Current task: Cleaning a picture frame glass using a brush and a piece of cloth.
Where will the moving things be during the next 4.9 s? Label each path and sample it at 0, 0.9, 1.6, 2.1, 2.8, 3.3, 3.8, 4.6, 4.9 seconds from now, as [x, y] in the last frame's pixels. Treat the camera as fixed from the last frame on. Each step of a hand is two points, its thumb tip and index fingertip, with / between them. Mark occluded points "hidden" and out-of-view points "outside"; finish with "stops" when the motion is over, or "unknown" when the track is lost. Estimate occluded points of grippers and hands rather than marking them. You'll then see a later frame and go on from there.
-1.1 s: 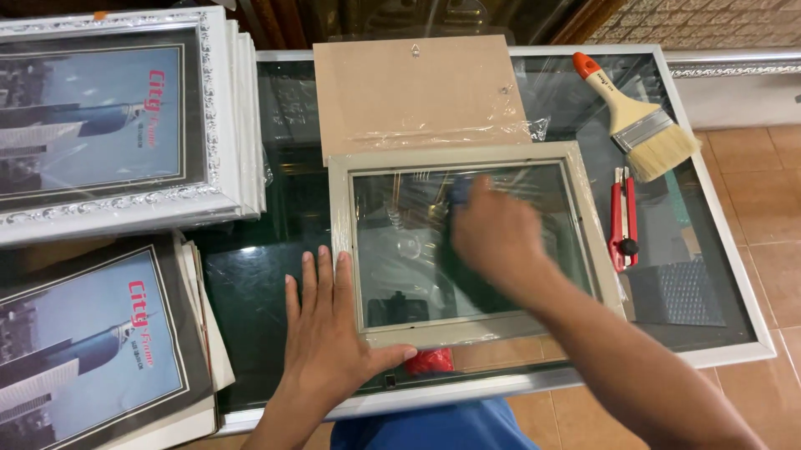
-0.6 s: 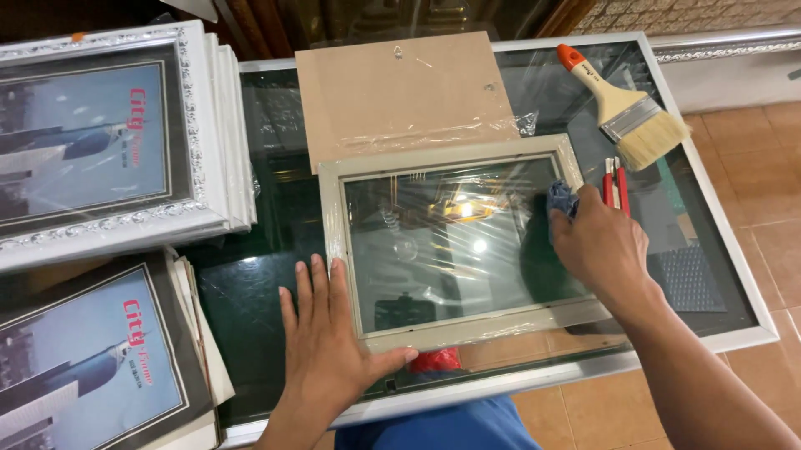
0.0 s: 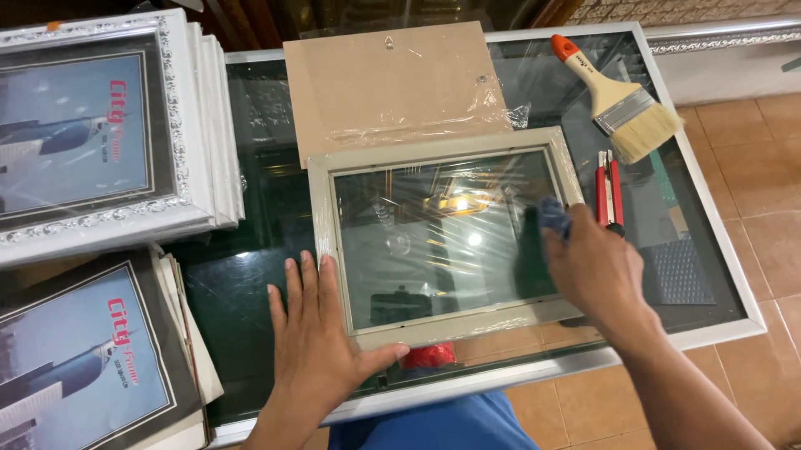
blue cleaning cloth: [553, 217] [422, 269] [370, 205] [397, 182] [452, 256] [487, 257] [513, 208] [527, 258] [419, 258]
right hand: [550, 229]/[571, 233] [461, 286]/[437, 262] [389, 212]/[372, 188] [414, 185]/[405, 165] [473, 262]/[456, 237] [521, 259]/[493, 240] [540, 217]/[517, 193] [571, 260]/[529, 236] [422, 269]/[435, 256]

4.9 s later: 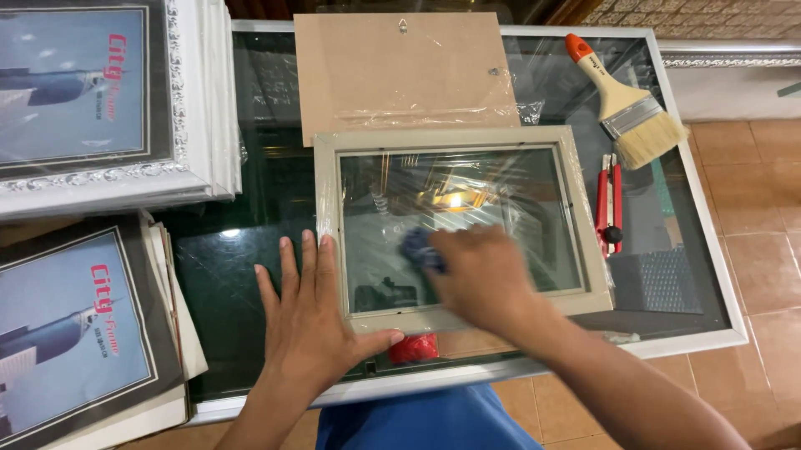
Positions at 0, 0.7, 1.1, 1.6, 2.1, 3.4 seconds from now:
blue cleaning cloth: [422, 250] [372, 216] [561, 170] [353, 182] [390, 312] [541, 152]
left hand: [398, 338]/[326, 239] [398, 338]/[325, 241] [400, 339]/[329, 240] [403, 334]/[327, 238] [364, 349]/[359, 246] [532, 174]/[522, 157]
right hand: [424, 261]/[438, 249] [373, 233]/[392, 215] [555, 175]/[580, 182] [361, 194]/[359, 171] [411, 302]/[397, 272] [596, 169]/[586, 177]

